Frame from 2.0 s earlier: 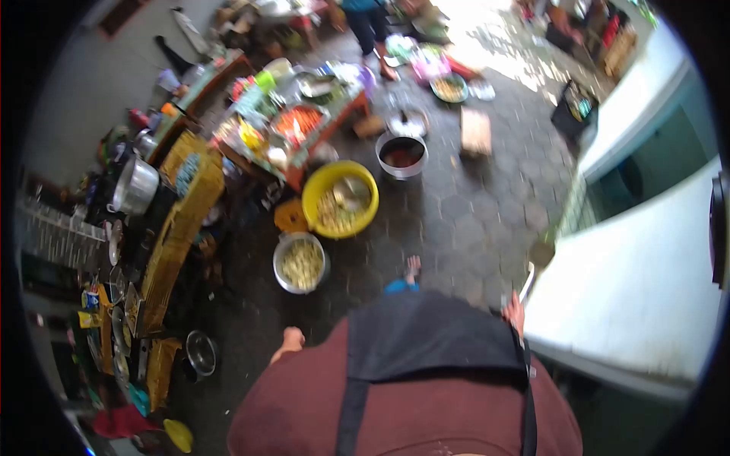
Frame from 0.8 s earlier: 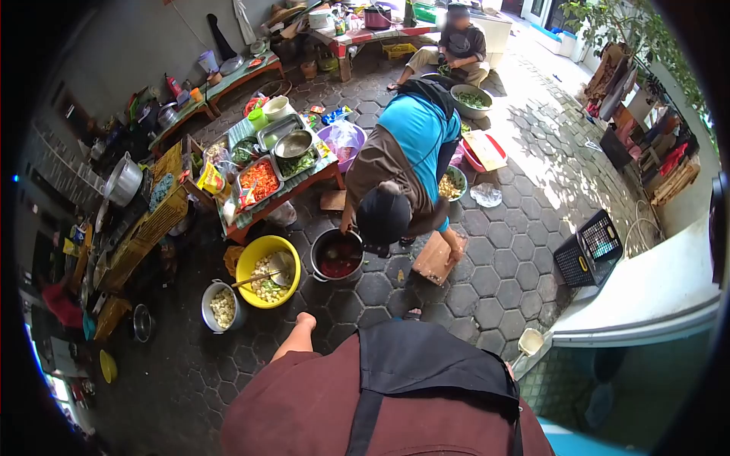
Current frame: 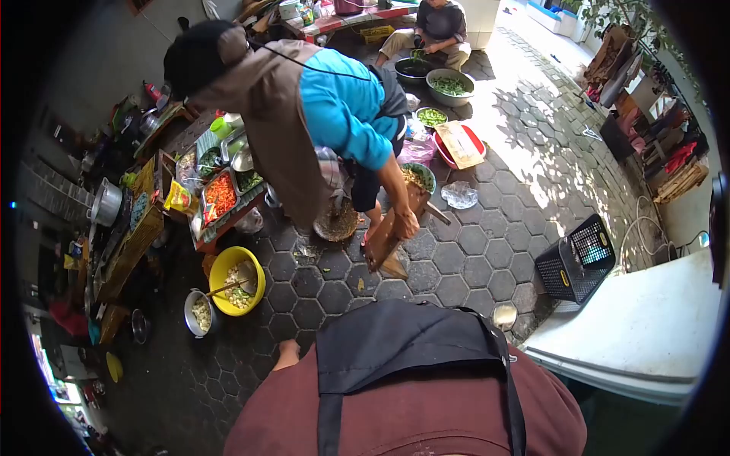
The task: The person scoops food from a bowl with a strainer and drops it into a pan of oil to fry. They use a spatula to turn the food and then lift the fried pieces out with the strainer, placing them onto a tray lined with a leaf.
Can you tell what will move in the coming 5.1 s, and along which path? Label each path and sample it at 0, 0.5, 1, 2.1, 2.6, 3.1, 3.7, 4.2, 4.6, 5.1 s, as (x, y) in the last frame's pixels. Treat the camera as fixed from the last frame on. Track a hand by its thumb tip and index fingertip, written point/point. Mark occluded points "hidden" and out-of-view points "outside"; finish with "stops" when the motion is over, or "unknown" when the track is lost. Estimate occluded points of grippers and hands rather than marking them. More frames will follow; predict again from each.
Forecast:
metal spatula: (504, 319) (492, 255) (363, 266) (205, 260) (200, 281) (221, 298) (233, 288) (244, 279) (199, 273) (150, 269)
metal strainer with wooden handle: (241, 282) (241, 282) (241, 282) (241, 282) (241, 282) (240, 279) (245, 283) (209, 276) (188, 273) (158, 284)
left hand: (294, 339)/(298, 344) (308, 363)/(302, 349) (271, 387)/(268, 388) (121, 340)/(117, 339) (183, 307)/(183, 306) (219, 291)/(217, 285) (228, 306)/(228, 306) (196, 305)/(194, 304) (180, 304)/(180, 305) (152, 321)/(154, 322)
right hand: (483, 344)/(484, 349) (488, 272)/(490, 275) (368, 283)/(377, 284) (213, 263)/(215, 265) (201, 296)/(205, 304) (213, 317)/(214, 322) (222, 312)/(224, 315) (240, 304)/(244, 307) (203, 291)/(206, 295) (157, 291)/(161, 294)

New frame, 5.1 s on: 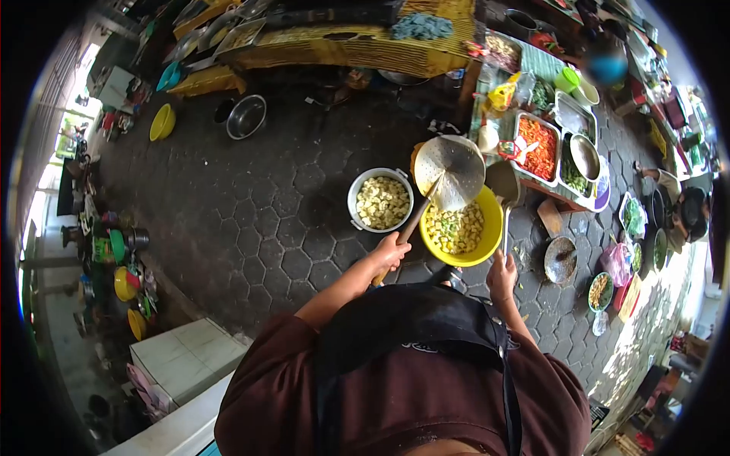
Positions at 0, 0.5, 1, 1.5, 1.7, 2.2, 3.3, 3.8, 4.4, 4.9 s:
metal spatula: (505, 199) (331, 70) (175, 86) (142, 115) (137, 115) (139, 98) (168, 72) (179, 47) (200, 39) (191, 38)
metal strainer with wooden handle: (441, 182) (253, 159) (178, 140) (157, 136) (151, 135) (134, 120) (144, 98) (149, 68) (172, 53) (188, 42)
left hand: (412, 245)/(406, 244) (244, 236)/(244, 238) (172, 185)/(173, 188) (149, 171)/(153, 174) (140, 168)/(145, 170) (128, 143)/(128, 146) (138, 113)/(139, 115) (140, 83)/(140, 84) (158, 67)/(159, 68) (171, 56)/(172, 57)
right hand: (499, 251)/(498, 258) (305, 129)/(314, 130) (185, 114)/(188, 109) (154, 124)/(155, 121) (146, 125)/(148, 122) (144, 111)/(146, 109) (167, 80)/(170, 81) (178, 53)/(179, 55) (198, 45)/(197, 47) (189, 36)/(193, 36)

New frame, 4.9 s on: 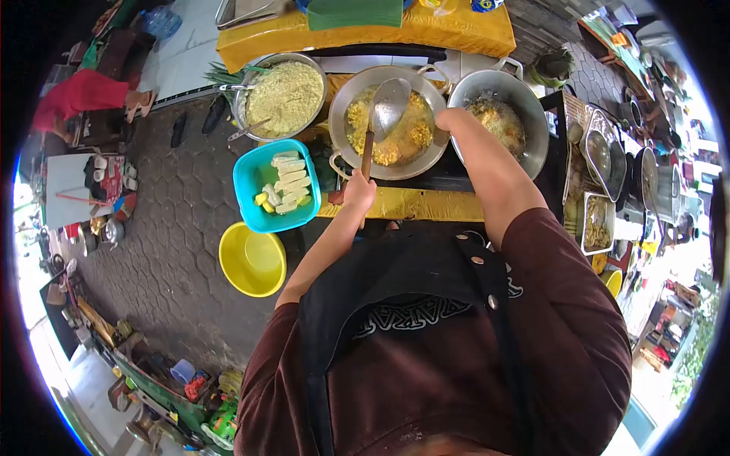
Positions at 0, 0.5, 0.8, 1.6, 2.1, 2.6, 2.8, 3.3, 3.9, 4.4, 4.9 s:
metal spatula: (440, 128) (437, 141) (429, 144) (429, 145) (420, 126) (429, 98) (411, 87) (428, 98) (415, 88) (411, 93) (423, 103)
metal strainer with wooden handle: (383, 116) (386, 110) (381, 105) (369, 107) (385, 124) (353, 131) (334, 136) (312, 99) (347, 131) (355, 125) (361, 124)
golden corn fritter: hidden hidden hidden (423, 127) (406, 123) (369, 124) (351, 126) (330, 85) (361, 124) (370, 122) (377, 120)
left hand: (373, 181)/(360, 175) (367, 171)/(356, 165) (362, 165)/(353, 159) (358, 170)/(350, 171) (386, 177)/(380, 179) (344, 193)/(341, 195) (327, 206)/(322, 211) (313, 186)/(316, 188) (353, 176)/(349, 183) (365, 171)/(362, 177) (370, 172)/(366, 176)
right hand: (438, 122)/(444, 122) (445, 165)/(449, 171) (434, 165)/(432, 166) (440, 169)/(437, 169) (428, 154)/(432, 156) (448, 124)/(450, 121) (433, 105)/(432, 99) (449, 107)/(448, 107) (438, 97)/(436, 95) (438, 106)/(439, 101) (447, 133)/(447, 127)

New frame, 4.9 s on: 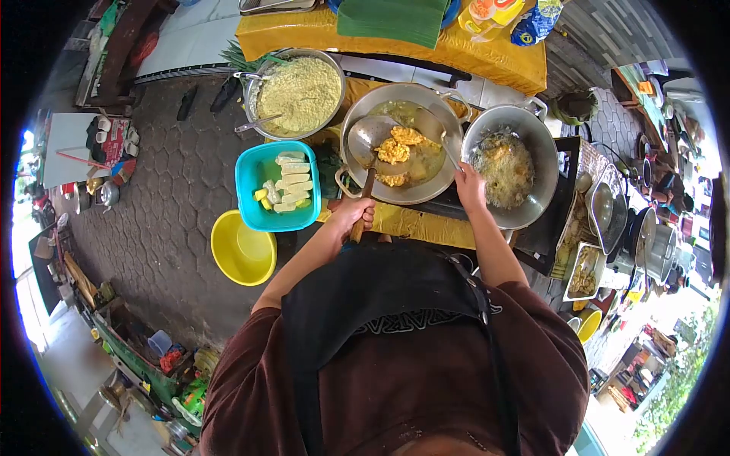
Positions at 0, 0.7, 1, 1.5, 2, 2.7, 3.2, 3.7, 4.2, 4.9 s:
metal spatula: (441, 137) (462, 165) (439, 175) (436, 164) (426, 189) (428, 189) (407, 195) (401, 195) (410, 187) (402, 192)
metal strainer with wooden handle: (375, 152) (374, 149) (378, 141) (360, 107) (346, 113) (332, 116) (317, 104) (329, 104) (348, 113) (340, 107)
golden corn fritter: (392, 150) (389, 151) (390, 143) (374, 100) (363, 108) (343, 116) (322, 103) (339, 107) (362, 118) (355, 109)
golden corn fritter: hidden hidden hidden hidden hidden (373, 185) (373, 185) (385, 176) (376, 189) hidden
left hand: (376, 203)/(371, 207) (371, 208)/(366, 209) (368, 202)/(363, 201) (351, 174)/(348, 174) (334, 199)/(334, 197) (315, 211)/(317, 208) (295, 201)/(298, 197) (296, 193)/(300, 191) (313, 197)/(318, 195) (312, 202)/(316, 198)
right hand: (459, 173)/(460, 165) (470, 200)/(474, 192) (456, 209)/(459, 201) (442, 191)/(445, 180) (444, 214)/(447, 212) (447, 196)/(452, 199) (422, 209)/(429, 211) (409, 225)/(413, 223) (432, 227)/(433, 218) (419, 221)/(424, 212)

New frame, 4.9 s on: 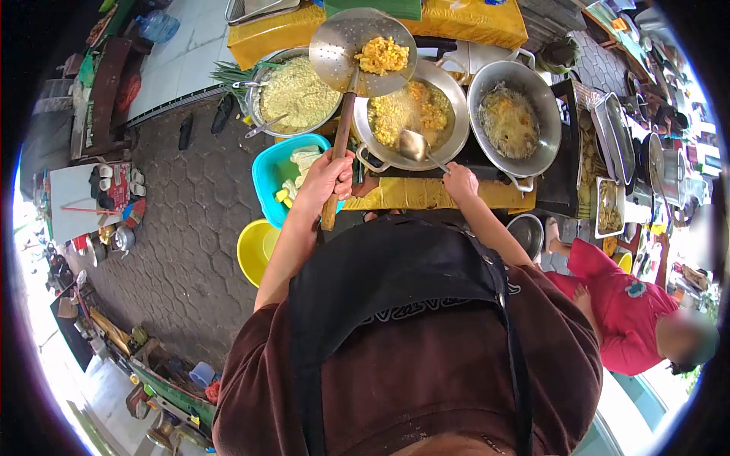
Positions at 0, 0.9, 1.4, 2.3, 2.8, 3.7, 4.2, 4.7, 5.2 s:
metal spatula: (424, 153) (449, 126) (468, 119) (526, 132) (528, 138) (541, 170) (531, 159) (539, 147) (558, 128)
metal strainer with wooden handle: (359, 68) (356, 62) (379, 89) (366, 39) outside outside (524, 83) (512, 108) (526, 115)
golden corn fritter: (382, 56) (376, 56) (394, 87) (374, 29) outside outside stops
fried chicken pieces: (510, 121) (510, 121) (510, 121) (510, 121) (510, 121) (510, 121) (510, 121) (512, 120) (525, 118)
left hand: (350, 160)/(352, 158) (347, 155)/(350, 153) (362, 161)/(361, 164) (367, 126)/(370, 128) (259, 22)/(255, 26) (393, 59)/(384, 63) (488, 112)/(482, 105) (494, 143)/(489, 143) (511, 148)/(507, 149)
right hand: (447, 176)/(449, 168) (466, 137)/(471, 137) (482, 145)/(484, 142) (539, 160)/(541, 160) (540, 172)/(543, 172) (552, 179)/(553, 182) (530, 174)/(530, 175) (537, 156)/(536, 159) (558, 143)/(555, 146)

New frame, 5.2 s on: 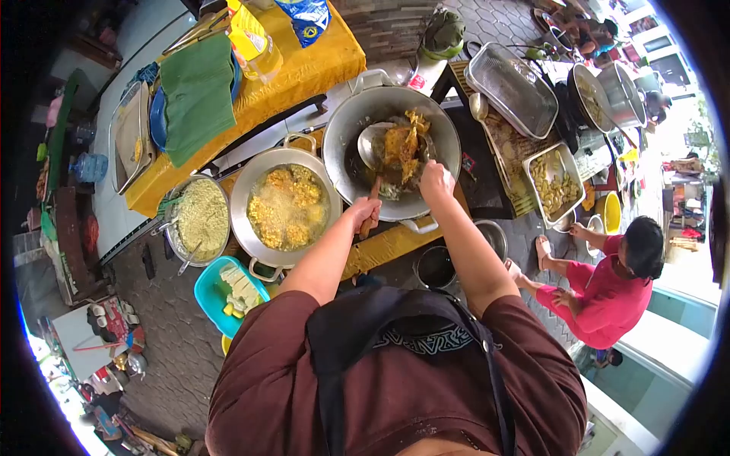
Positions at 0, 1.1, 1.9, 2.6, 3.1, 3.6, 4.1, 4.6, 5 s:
metal spatula: (422, 154) (434, 135) (454, 194) (391, 205) (398, 202) (398, 202) (398, 202) (399, 192) (416, 174)
metal strainer with wooden handle: (386, 155) (386, 153) (384, 141) (392, 150) (402, 144) (396, 140) (386, 138) (350, 161) (336, 184)
fried chicken pieces: (403, 146) (389, 142) (385, 123) (380, 121) (385, 117) (380, 115) (377, 117) (367, 125) (362, 148)
left hand: (382, 203)/(377, 207) (382, 203)/(376, 204) (366, 204)/(364, 204) (362, 213)/(364, 215) (368, 209)/(371, 209) (365, 208)/(368, 207) (360, 211)/(362, 211) (345, 223)/(340, 224) (340, 240)/(333, 242)
right hand: (432, 170)/(433, 172) (441, 159)/(446, 157) (451, 230)/(460, 216) (400, 249)/(406, 242) (411, 213)/(411, 212) (419, 216)/(416, 215) (421, 242)/(415, 242) (401, 212)/(410, 211) (424, 199)/(420, 206)

